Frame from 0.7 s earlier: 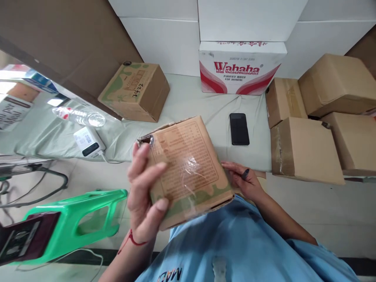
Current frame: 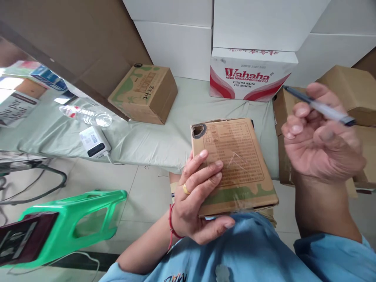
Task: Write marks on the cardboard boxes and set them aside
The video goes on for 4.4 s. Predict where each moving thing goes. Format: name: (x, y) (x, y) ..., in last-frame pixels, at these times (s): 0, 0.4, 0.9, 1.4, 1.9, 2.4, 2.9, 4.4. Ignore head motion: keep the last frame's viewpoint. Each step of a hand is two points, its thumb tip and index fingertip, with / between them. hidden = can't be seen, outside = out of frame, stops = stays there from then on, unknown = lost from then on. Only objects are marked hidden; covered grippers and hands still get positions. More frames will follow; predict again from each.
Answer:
tall green-printed cardboard box: (232, 167) (238, 163) (237, 165) (237, 165) (237, 165) (237, 165) (237, 165) (237, 160)
black and clear marker pen: (318, 106) (240, 86) (242, 107) (242, 106) (246, 97) (237, 106) (247, 102) (269, 82)
left hand: (232, 226)/(225, 175) (241, 218)/(232, 171) (240, 218)/(230, 170) (237, 214)/(229, 172) (238, 215)/(229, 172) (238, 214)/(230, 172) stops
right hand: (312, 132)/(311, 94) (221, 66)/(199, 87) (211, 120)/(214, 127) (212, 118)/(220, 126) (216, 109)/(222, 118) (211, 115)/(214, 121) (214, 115)/(223, 121) (239, 72)/(234, 77)

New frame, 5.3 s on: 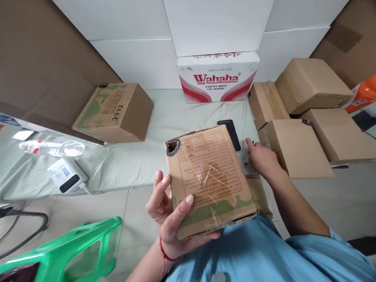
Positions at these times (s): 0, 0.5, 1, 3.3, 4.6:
tall green-printed cardboard box: (209, 180) (210, 182) (216, 182) (218, 112) (228, 109)
black and clear marker pen: (247, 159) (251, 149) stops
black smartphone: (231, 133) (228, 129) (243, 137) (247, 197) (202, 155)
left hand: (215, 226)/(194, 197) (213, 214)/(190, 204) (213, 209)/(194, 200) (218, 143)/(204, 114) (218, 160)/(208, 131)
right hand: (251, 151)/(247, 141) (222, 146)/(234, 131) (246, 149)/(240, 140) (260, 215)/(246, 174) (240, 135)/(238, 127)

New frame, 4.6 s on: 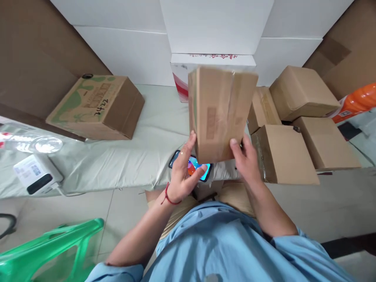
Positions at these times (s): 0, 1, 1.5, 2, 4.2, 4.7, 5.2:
tall green-printed cardboard box: (220, 114) (287, 96) (288, 98) (281, 95) (276, 95) stops
flat cardboard box marked 2422: (97, 107) (97, 107) (97, 107) (97, 107) (101, 107) (123, 113) (138, 110)
left hand: (207, 166)/(199, 135) (309, 126)/(340, 123) (263, 119)/(248, 95) (275, 122)/(256, 114) (73, 117)/(53, 120) (77, 127)/(85, 131) unknown
right hand: (231, 140)/(230, 131) (322, 125)/(308, 123) (311, 136)/(320, 129) (315, 154)/(313, 150) (264, 185)/(261, 184) (215, 135)/(214, 138) (161, 113)/(166, 116)

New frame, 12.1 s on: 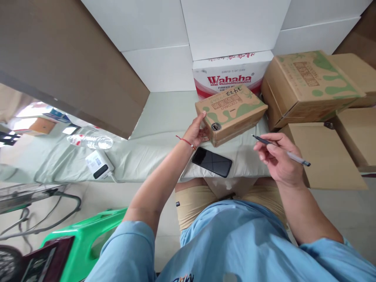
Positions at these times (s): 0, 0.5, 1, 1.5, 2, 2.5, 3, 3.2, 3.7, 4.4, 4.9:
black and clear marker pen: (282, 150) (226, 110) (229, 111) (224, 115) (224, 117) (222, 117) (220, 119) (220, 119) (220, 121) (221, 121) (227, 118)
right hand: (266, 145)/(262, 141) (213, 117)/(213, 115) (215, 120)/(216, 124) (213, 122)/(214, 126) (213, 125)/(215, 129) (211, 122)/(213, 126) (207, 125)/(209, 128) (207, 126)/(208, 129) (207, 128)/(208, 131) (209, 130)/(211, 133) (213, 124)/(214, 128)

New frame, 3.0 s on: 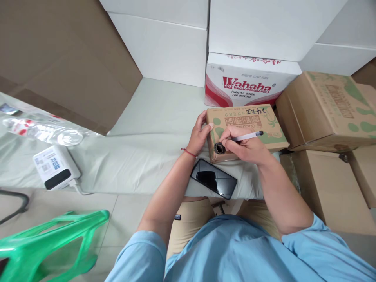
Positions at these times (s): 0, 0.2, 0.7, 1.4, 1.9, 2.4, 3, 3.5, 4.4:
black and clear marker pen: (241, 138) (241, 138) (240, 140) (242, 140) (250, 138) (280, 207) (263, 171) (260, 177) (260, 177)
black smartphone: (214, 179) (214, 179) (214, 179) (214, 179) (214, 179) (214, 179) (214, 179) (207, 181) (232, 173)
left hand: (212, 123)/(211, 110) (212, 123)/(210, 110) (212, 124)/(210, 111) (211, 124)/(209, 110) (212, 124)/(210, 110) (212, 124)/(208, 111) (180, 154)/(178, 151) (192, 202)/(191, 201) (214, 193)/(219, 171)
right hand: (223, 142)/(225, 147) (223, 143)/(223, 148) (223, 146)/(223, 150) (225, 149)/(227, 153) (231, 142)/(231, 148) (262, 194)/(254, 185) (250, 179)/(249, 165) (214, 201)/(218, 176) (220, 193)/(243, 163)

